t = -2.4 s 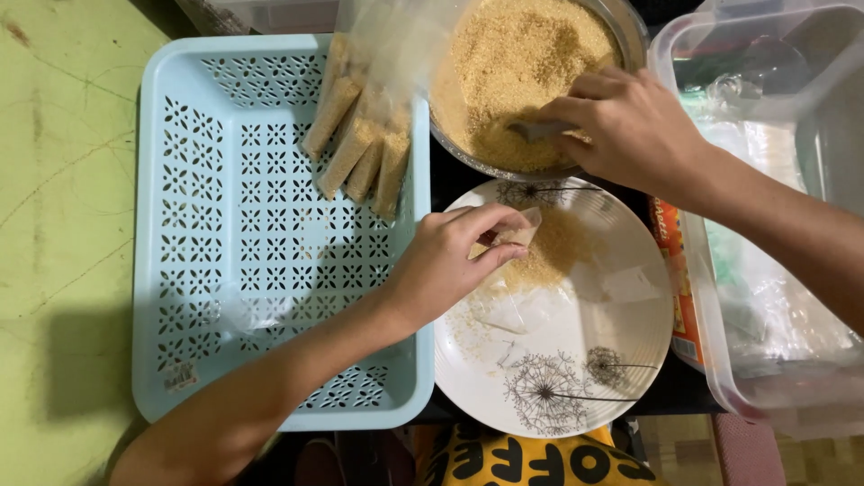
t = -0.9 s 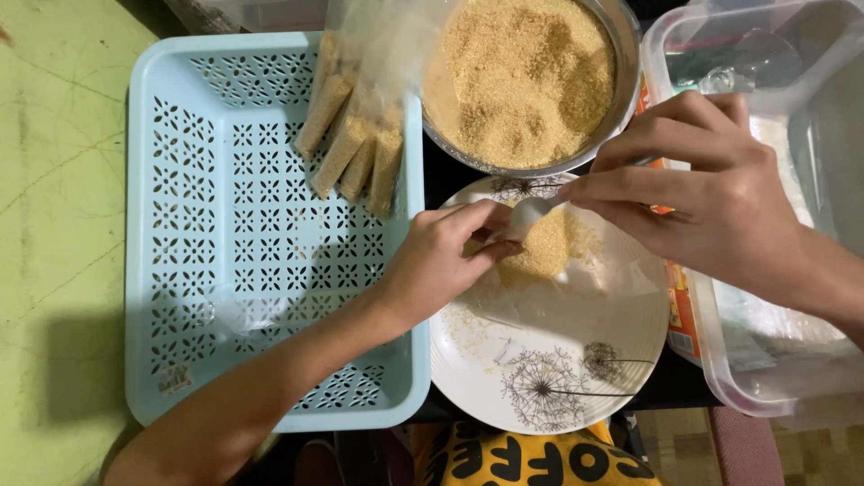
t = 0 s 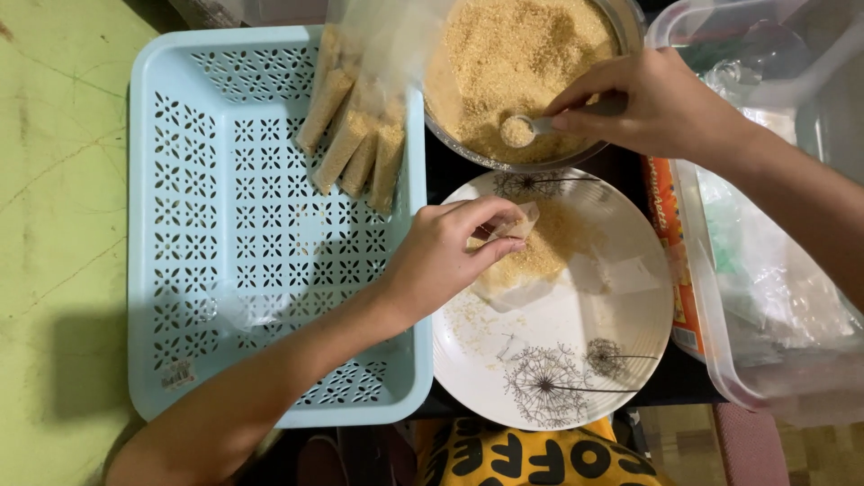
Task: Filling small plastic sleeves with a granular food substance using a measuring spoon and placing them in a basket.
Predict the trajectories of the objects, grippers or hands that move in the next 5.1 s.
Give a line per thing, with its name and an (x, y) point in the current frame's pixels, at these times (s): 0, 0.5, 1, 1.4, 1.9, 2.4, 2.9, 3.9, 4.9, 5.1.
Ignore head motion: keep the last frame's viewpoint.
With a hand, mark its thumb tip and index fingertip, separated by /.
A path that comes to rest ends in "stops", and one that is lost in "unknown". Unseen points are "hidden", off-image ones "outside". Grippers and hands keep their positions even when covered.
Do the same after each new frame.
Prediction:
gray measuring spoon: (553, 123) (574, 180) (563, 187) (556, 190) (532, 119) (580, 146) (574, 180) (547, 126) (566, 186) (557, 196)
right hand: (559, 128)/(551, 113) (582, 189)/(571, 161) (572, 184)/(574, 167) (573, 174)/(572, 177) (534, 117)/(528, 104) (576, 159)/(566, 135) (581, 187)/(570, 163) (545, 129)/(531, 112) (582, 187)/(572, 172) (591, 174)/(571, 180)

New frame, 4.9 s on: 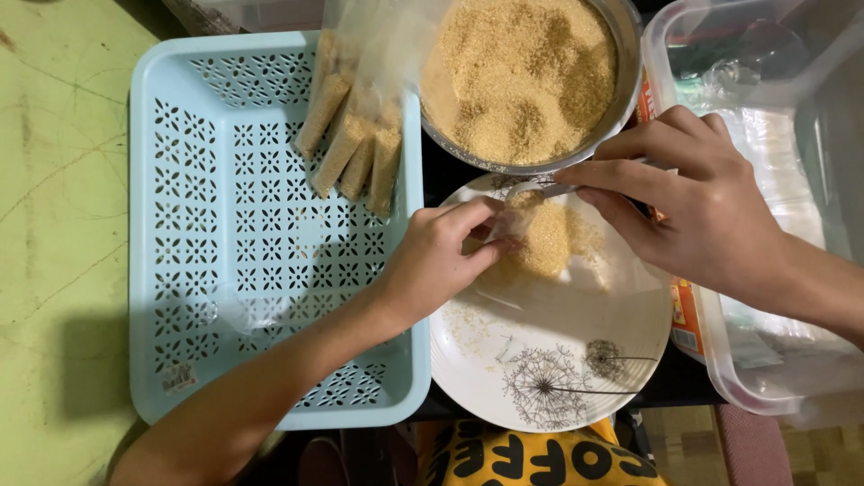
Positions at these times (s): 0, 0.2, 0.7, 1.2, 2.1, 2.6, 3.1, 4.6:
gray measuring spoon: (560, 188) (552, 197) (527, 113) (571, 151) (557, 195) (549, 227) (533, 120) (557, 200)
left hand: (506, 245)/(512, 220) (505, 242)/(504, 227) (520, 250)/(519, 222) (518, 250)/(519, 222) (507, 249)/(508, 223) (512, 249)/(518, 219) (520, 261)/(515, 231) (521, 245)/(511, 235)
right hand: (577, 188)/(566, 173) (585, 175)/(565, 182) (551, 109)/(523, 96) (580, 167)/(560, 140) (585, 185)/(575, 178) (538, 235)/(529, 213) (571, 110)/(531, 100) (581, 193)/(565, 187)

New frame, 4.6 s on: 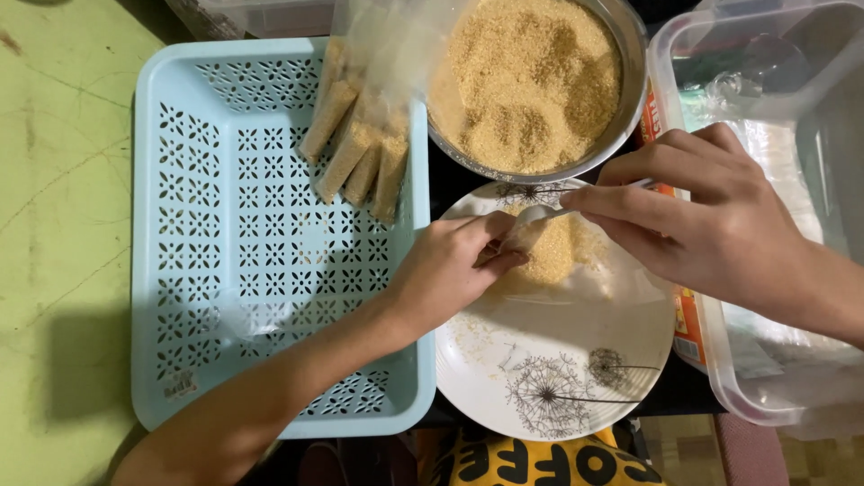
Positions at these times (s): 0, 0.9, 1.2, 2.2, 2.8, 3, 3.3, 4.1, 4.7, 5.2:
gray measuring spoon: (564, 209) (554, 135) (581, 166) (570, 134) (559, 142) (581, 175) (585, 212) (570, 129) (578, 121) (578, 121)
left hand: (526, 252)/(516, 243) (527, 261)/(525, 235) (526, 258)/(526, 235) (527, 269)/(525, 237) (530, 267)/(529, 237) (528, 267)/(527, 233) (518, 264)/(509, 244) (529, 264)/(529, 226) (529, 261)/(531, 211) (537, 269)/(531, 231)
right hand: (588, 202)/(573, 197) (547, 144)/(539, 127) (575, 178)/(561, 156) (575, 135)/(574, 120) (555, 153)/(549, 137) (582, 189)/(562, 163) (592, 221)/(577, 196) (614, 119)/(572, 110) (533, 231)/(523, 215) (559, 240)/(559, 223)

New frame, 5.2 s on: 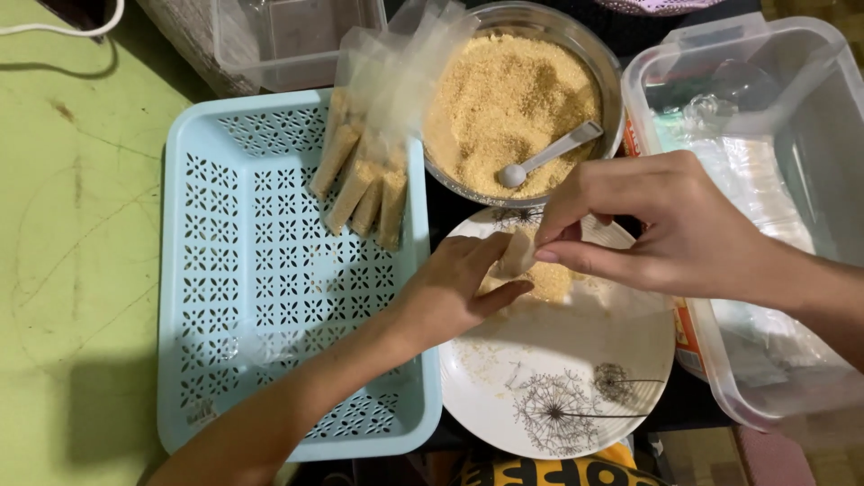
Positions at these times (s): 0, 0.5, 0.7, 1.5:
clear narrow plastic sleeve: (516, 252) (535, 229) (515, 216) (538, 178)
left hand: (530, 288)/(522, 253) (527, 280)/(515, 268) (523, 273)/(518, 257) (521, 288)/(508, 272)
right hand: (540, 259)/(540, 244) (567, 214)/(560, 178) (527, 217)/(515, 193) (546, 166)/(534, 177)

